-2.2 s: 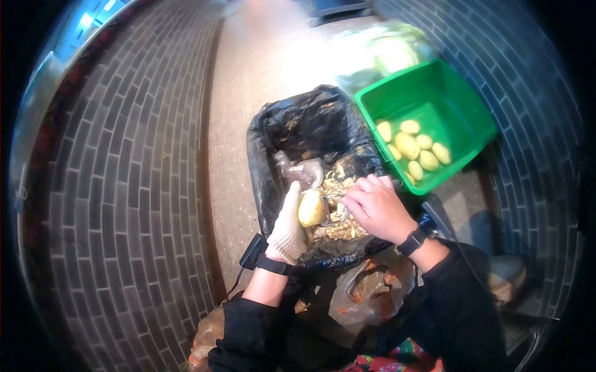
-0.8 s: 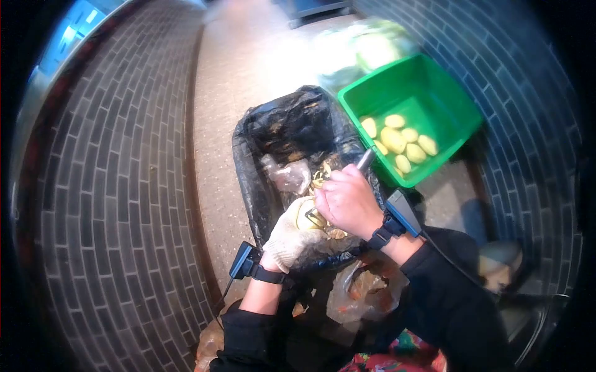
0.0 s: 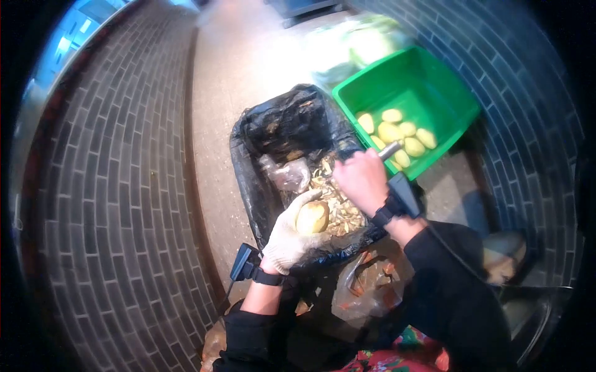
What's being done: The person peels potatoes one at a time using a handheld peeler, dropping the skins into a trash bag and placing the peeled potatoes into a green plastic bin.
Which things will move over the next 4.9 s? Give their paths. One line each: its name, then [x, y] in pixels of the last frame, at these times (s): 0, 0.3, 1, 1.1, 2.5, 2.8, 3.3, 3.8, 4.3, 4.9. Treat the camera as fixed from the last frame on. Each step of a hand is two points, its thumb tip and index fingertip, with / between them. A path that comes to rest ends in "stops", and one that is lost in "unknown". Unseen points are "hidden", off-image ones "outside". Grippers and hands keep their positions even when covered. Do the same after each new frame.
peeled yellow potato: [312, 218] [305, 209] [307, 213] [307, 213] [307, 213] [309, 213] [298, 205] [300, 204] [311, 218] [308, 218]
metal vegetable peeler: [358, 168] [335, 184] [357, 164] [358, 166] [349, 170] [342, 178] [341, 176] [345, 170] [356, 169] [347, 172]
left hand: [329, 234]/[317, 193] [322, 223]/[311, 188] [325, 231]/[314, 189] [326, 234]/[314, 188] [317, 226]/[310, 189] [312, 221]/[307, 179] [317, 218]/[297, 184] [313, 213]/[296, 185] [316, 228]/[306, 196] [317, 231]/[307, 199]
right hand: [335, 168]/[344, 181] [317, 181]/[327, 195] [333, 162]/[343, 177] [337, 158]/[347, 173] [329, 168]/[340, 183] [323, 174]/[334, 187] [325, 165]/[338, 185] [326, 162]/[338, 178] [333, 168]/[344, 182] [323, 173]/[335, 187]

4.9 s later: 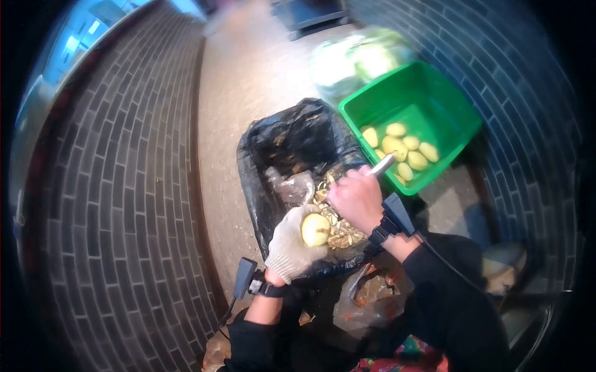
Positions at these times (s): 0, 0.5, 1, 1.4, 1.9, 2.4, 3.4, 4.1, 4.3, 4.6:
peeled yellow potato: [316, 230] [311, 225] [309, 222] [309, 223] [304, 219] [311, 222] [296, 208] [311, 214] stops
metal vegetable peeler: [354, 186] [340, 199] [339, 199] [343, 193] [357, 185] [361, 179] [354, 184] [349, 193] [348, 198] [362, 184]
left hand: [323, 243]/[314, 212] [320, 235]/[310, 209] [324, 233]/[309, 206] [319, 233]/[309, 205] [320, 234]/[307, 201] [325, 238]/[315, 201] [276, 200]/[293, 188] [330, 227]/[306, 192] [328, 220]/[303, 192] [325, 221]/[294, 194]
right hand: [331, 186]/[341, 200] [321, 198]/[332, 211] [317, 202]/[328, 214] [321, 193]/[331, 206] [336, 178]/[345, 192] [335, 177]/[343, 191] [333, 177]/[340, 194] [327, 182]/[337, 200] [326, 185]/[335, 203] [343, 172]/[351, 189]

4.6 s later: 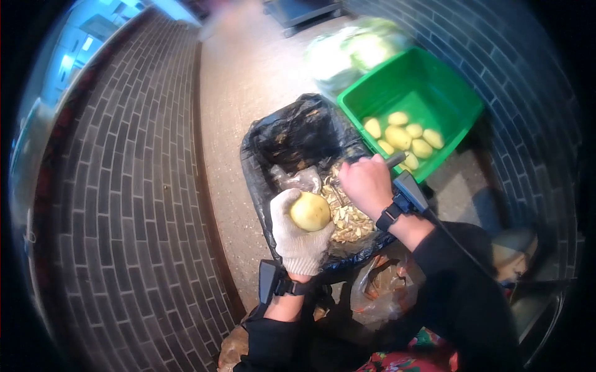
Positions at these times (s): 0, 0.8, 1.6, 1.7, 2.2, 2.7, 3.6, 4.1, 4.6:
peeled yellow potato: [309, 211] [311, 207] [285, 200] [292, 199] [306, 197] [311, 207] [370, 125] [413, 159] [415, 159]
metal vegetable peeler: [363, 177] [349, 190] [379, 183] [375, 190] [362, 172] [371, 168] [464, 111] [486, 120] [473, 135]
left hand: [327, 217]/[293, 192] [323, 210]/[298, 188] [299, 207]/[281, 187] [286, 201]/[290, 186] [328, 209]/[307, 174] [337, 218]/[314, 184] [399, 131]/[385, 108] [415, 169]/[411, 164] [392, 281]/[390, 280]
right hand: [343, 165]/[353, 182] [329, 177]/[335, 195] [353, 185]/[364, 194] [348, 188]/[361, 198] [339, 163]/[351, 181] [347, 161]/[362, 175] [473, 91]/[450, 114] [495, 98]/[475, 121] [481, 111]/[457, 132]

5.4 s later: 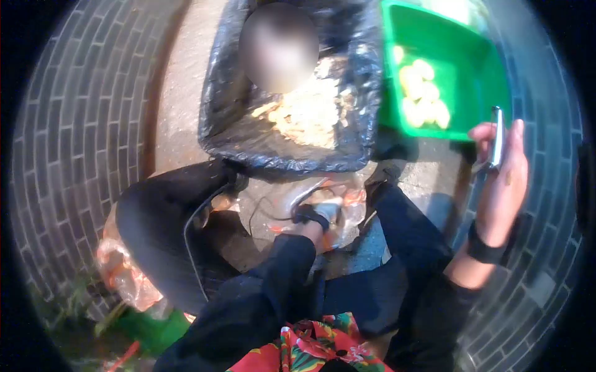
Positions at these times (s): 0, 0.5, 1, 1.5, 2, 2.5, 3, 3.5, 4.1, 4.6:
metal vegetable peeler: [493, 151] [497, 180] [497, 191] [475, 157] [375, 76] [337, 26] [317, 37] [302, 48] [317, 35] [324, 28]
large brown potato: hidden hidden hidden [332, 227] [230, 28] [270, 13] [267, 32] [261, 33] [260, 15] [267, 29]
left hand: [339, 203]/[333, 198] [327, 208]/[324, 205] [332, 211]/[331, 207] [345, 225]/[345, 216] [193, 12]/[267, 12] outside [263, 18]/[271, 7] [267, 17]/[259, 11] outside [271, 8]/[276, 4]
right hand: [518, 120]/[475, 133] [521, 150]/[482, 161] [516, 155]/[479, 176] [498, 137]/[467, 147] [376, 90]/[372, 90] [340, 31]/[337, 44] [315, 46]/[319, 62] [297, 60]/[302, 74] [320, 47]/[318, 65] [333, 36]/[332, 56]

